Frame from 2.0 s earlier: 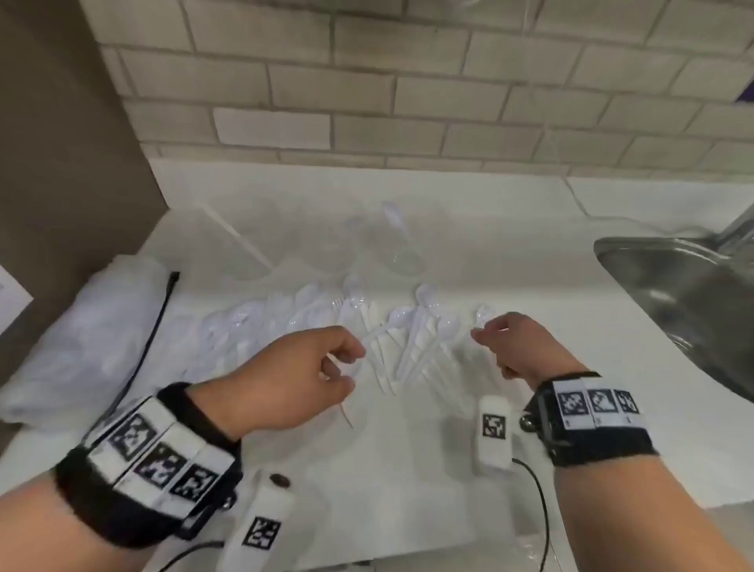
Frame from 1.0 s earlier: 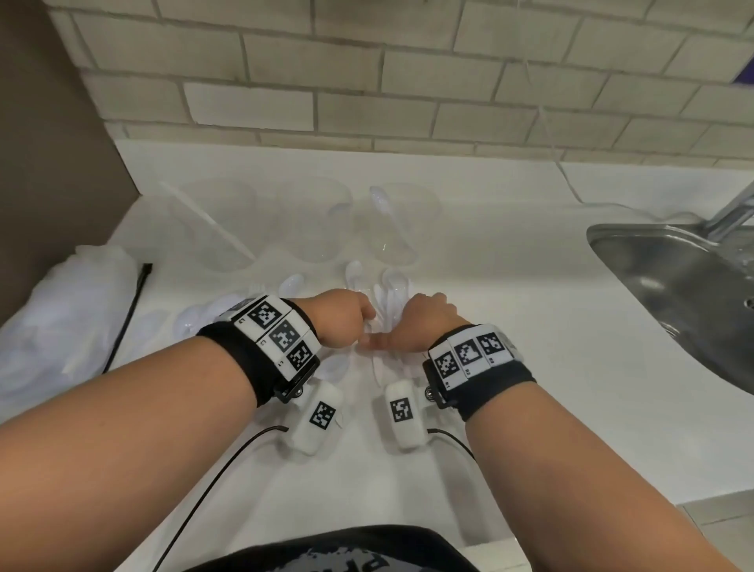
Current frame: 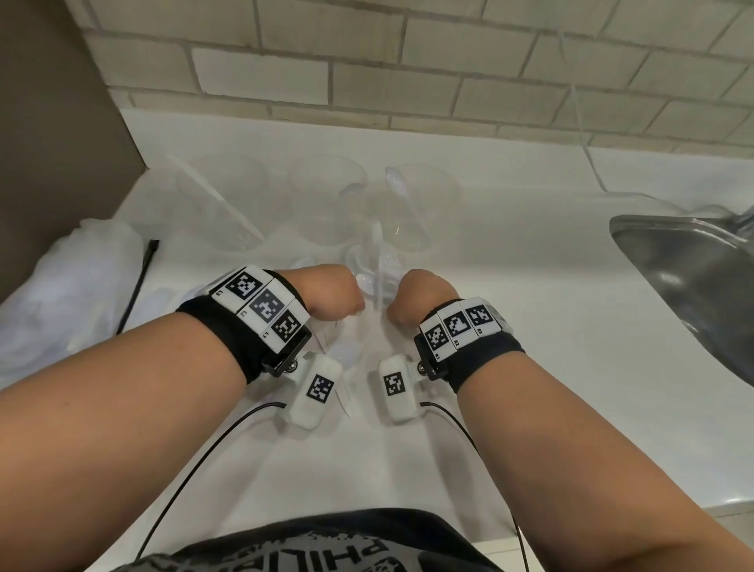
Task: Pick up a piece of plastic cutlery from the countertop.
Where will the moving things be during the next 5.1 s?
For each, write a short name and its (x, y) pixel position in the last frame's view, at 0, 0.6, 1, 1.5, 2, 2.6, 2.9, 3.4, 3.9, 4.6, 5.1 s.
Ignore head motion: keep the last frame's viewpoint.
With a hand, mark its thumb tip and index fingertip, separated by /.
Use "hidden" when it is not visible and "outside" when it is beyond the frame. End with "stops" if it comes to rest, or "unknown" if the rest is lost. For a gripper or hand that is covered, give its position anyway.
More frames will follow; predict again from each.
bunch of white plastic cutlery: (377, 271) (379, 274) (388, 231) (386, 162) (350, 99) (325, 145) (302, 147) (269, 170) (232, 199) (207, 210) (199, 184)
left hand: (356, 302)/(353, 305) (367, 246)/(355, 223) (343, 265)/(318, 231) (332, 217)/(338, 244) (301, 220)/(333, 248) (297, 221)/(328, 213) (289, 214)/(317, 198) (213, 114)/(240, 131) (256, 148)/(249, 114) (217, 166)/(199, 122) (270, 205)/(285, 206)
right hand: (403, 305)/(408, 309) (402, 302)/(405, 286) (395, 268)/(393, 254) (354, 186)/(363, 180) (316, 114)/(320, 105) (285, 168)/(293, 151) (270, 190)/(275, 172) (257, 207)/(257, 211) (220, 256)/(219, 248) (214, 293)/(212, 276) (223, 262)/(216, 253)

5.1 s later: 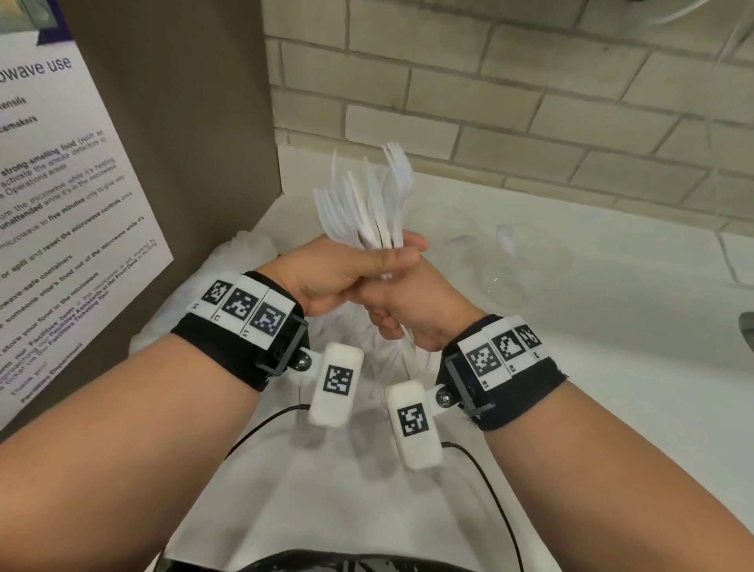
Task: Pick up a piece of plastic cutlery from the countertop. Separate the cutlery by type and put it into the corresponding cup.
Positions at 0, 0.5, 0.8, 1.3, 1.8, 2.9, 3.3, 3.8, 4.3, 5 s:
bunch of white plastic cutlery: (371, 230) (348, 196) (363, 200) (342, 202) (357, 229) (362, 235) (357, 239) (359, 247) (363, 257) (274, 216)
bunch of white plastic knives: hidden hidden hidden hidden hidden (371, 202) (372, 180) (375, 173) (446, 87) (363, 116)
left hand: (424, 256)/(423, 254) (385, 198)/(400, 203) (404, 218)/(398, 215) (383, 217)/(382, 219) (394, 255)/(386, 254) (397, 257)/(381, 297) (394, 255)/(387, 289) (392, 263)/(389, 277) (390, 279)/(404, 284) (301, 215)/(316, 225)
right hand: (358, 292)/(356, 283) (381, 249)/(354, 279) (423, 238)/(358, 233) (419, 230)/(356, 242) (390, 174)/(387, 139) (380, 169)/(390, 189) (382, 155)/(391, 192) (374, 168)/(366, 175) (483, 52)/(464, 53) (375, 118)/(367, 107)

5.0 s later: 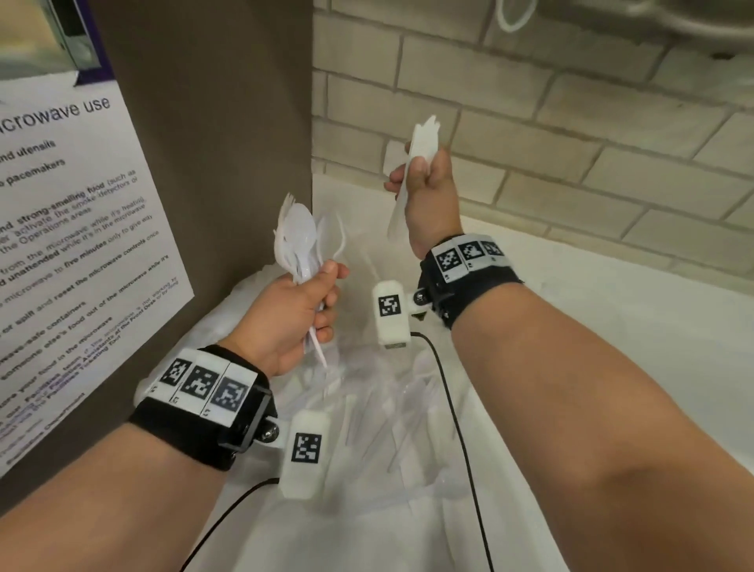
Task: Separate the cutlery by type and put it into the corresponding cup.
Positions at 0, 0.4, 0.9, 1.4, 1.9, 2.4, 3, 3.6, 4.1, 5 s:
bunch of white plastic cutlery: (304, 262) (312, 262) (356, 261) (382, 277) (388, 293) (396, 283) (406, 288) (411, 297) (394, 278) (388, 273)
bunch of white plastic knives: (415, 171) (373, 258) stops
bunch of white plastic forks: hidden hidden hidden (521, 220) (480, 263) (499, 261) (487, 254) (486, 257) (519, 236) (545, 222)
left hand: (333, 263)/(348, 274) (341, 260)/(355, 274) (384, 263)/(402, 272) (411, 286)/(436, 292) (418, 285)/(444, 311) (422, 283)/(443, 303) (428, 289)/(456, 307) (438, 298)/(464, 324) (430, 292)/(403, 300) (409, 259)/(407, 295)
right hand: (421, 163)/(413, 151) (400, 202)/(389, 199) (383, 235)/(378, 249) (468, 203)/(474, 199) (427, 281)/(404, 255) (444, 265)/(431, 247) (445, 233)/(431, 237) (435, 244)/(442, 260) (464, 204)/(464, 209) (535, 174)/(529, 174)

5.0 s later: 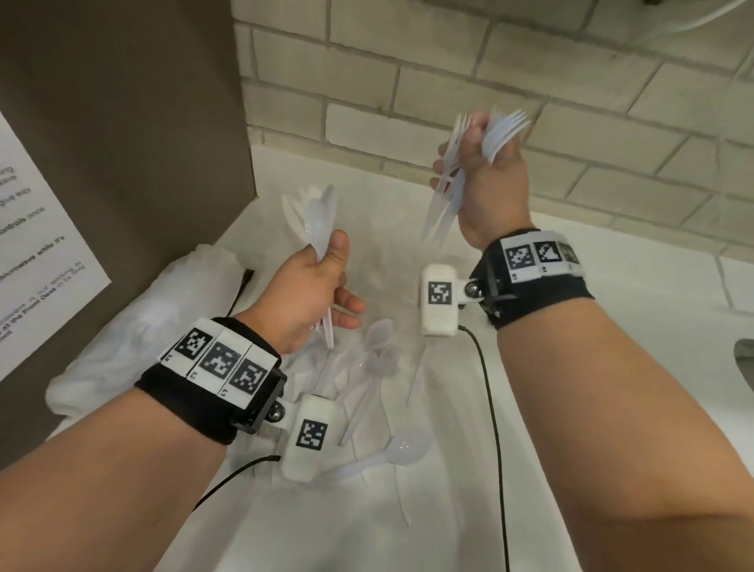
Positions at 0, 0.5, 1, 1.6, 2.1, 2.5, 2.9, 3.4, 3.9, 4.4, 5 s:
bunch of white plastic cutlery: (320, 242) (325, 246) (384, 273) (428, 306) (574, 213) (542, 251) (518, 280) stops
bunch of white plastic forks: (462, 171) (410, 265) stops
bunch of white plastic cutlery: (363, 377) (363, 377) (363, 377) (363, 377) (363, 377) (363, 377) (367, 385) (366, 380) (373, 396) (368, 398) (368, 368)
left hand: (344, 227)/(347, 265) (350, 234)/(351, 268) (432, 317)/(393, 321) (479, 362)/(451, 353) (352, 406)/(338, 299) (296, 494)/(304, 337) (345, 502)/(358, 383) (349, 446)/(345, 370) (345, 421)/(341, 356) (330, 396)/(329, 373) (323, 368)/(354, 314)
right hand: (469, 129)/(465, 130) (441, 167)/(442, 170) (391, 233)/(386, 192) (431, 274)/(434, 268) (627, 168)/(607, 160) (529, 229)/(534, 218) (420, 360)/(417, 341) (424, 454)/(424, 384) (409, 384)/(412, 357) (396, 407)/(413, 403) (357, 431)/(407, 389)

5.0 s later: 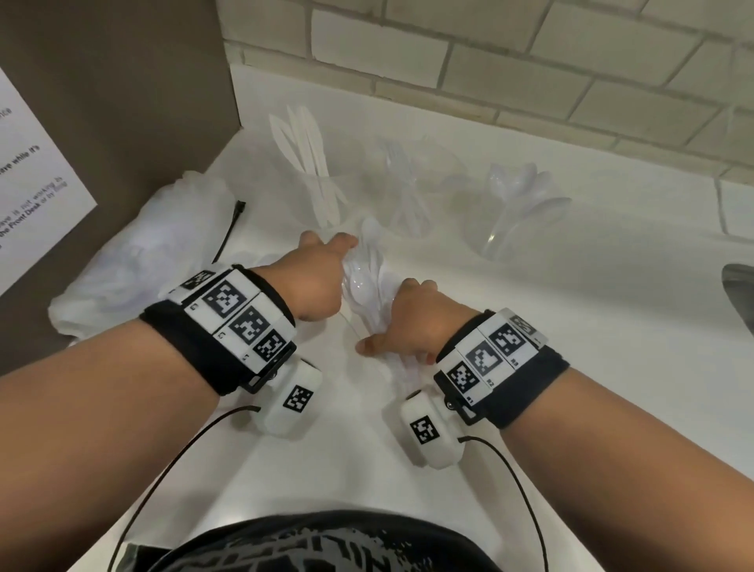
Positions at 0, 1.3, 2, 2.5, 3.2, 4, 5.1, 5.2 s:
bunch of white plastic cutlery: (368, 287) (388, 285) (377, 287) (369, 276) (405, 48) (370, 51) (427, 30) (433, 12)
left hand: (323, 291)/(351, 240) (356, 316)/(354, 262) (364, 326)/(357, 260) (356, 287)/(359, 230) (350, 181)/(387, 205) (345, 206)/(371, 201) (341, 192)/(376, 225) (337, 199)/(375, 237)
right hand: (359, 347)/(406, 311) (391, 336)/(400, 289) (385, 323)/(398, 299) (381, 304)/(389, 283) (362, 90)/(377, 53) (328, 119)/(334, 109) (371, 73)/(377, 70) (367, 59)/(371, 58)

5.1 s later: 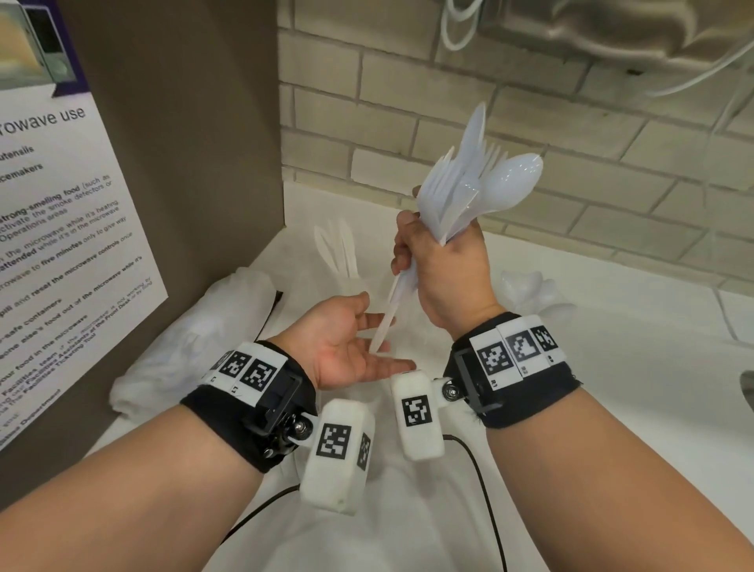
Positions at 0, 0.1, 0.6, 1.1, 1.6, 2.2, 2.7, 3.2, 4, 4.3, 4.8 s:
bunch of white plastic cutlery: (450, 210) (454, 204) (415, 238) (407, 252) (384, 272) (369, 272) (361, 253) (325, 240) (354, 250) stops
left hand: (371, 296)/(400, 325) (367, 301)/(398, 335) (379, 289)/(408, 286) (378, 291)/(400, 284) (397, 265)/(402, 271) (391, 263)/(382, 229) (384, 274)/(404, 250) (357, 248)/(358, 259) (362, 281)/(340, 260) (352, 292)/(333, 258) (356, 293)/(337, 254)
right hand: (404, 218)/(409, 218) (402, 211)/(406, 213) (359, 265)/(371, 254) (358, 275)/(373, 245) (357, 320)/(346, 300) (348, 354)/(340, 328) (342, 334)/(353, 333) (376, 279)/(392, 269) (358, 220)/(356, 195) (365, 226)/(370, 233) (356, 205)/(374, 219)

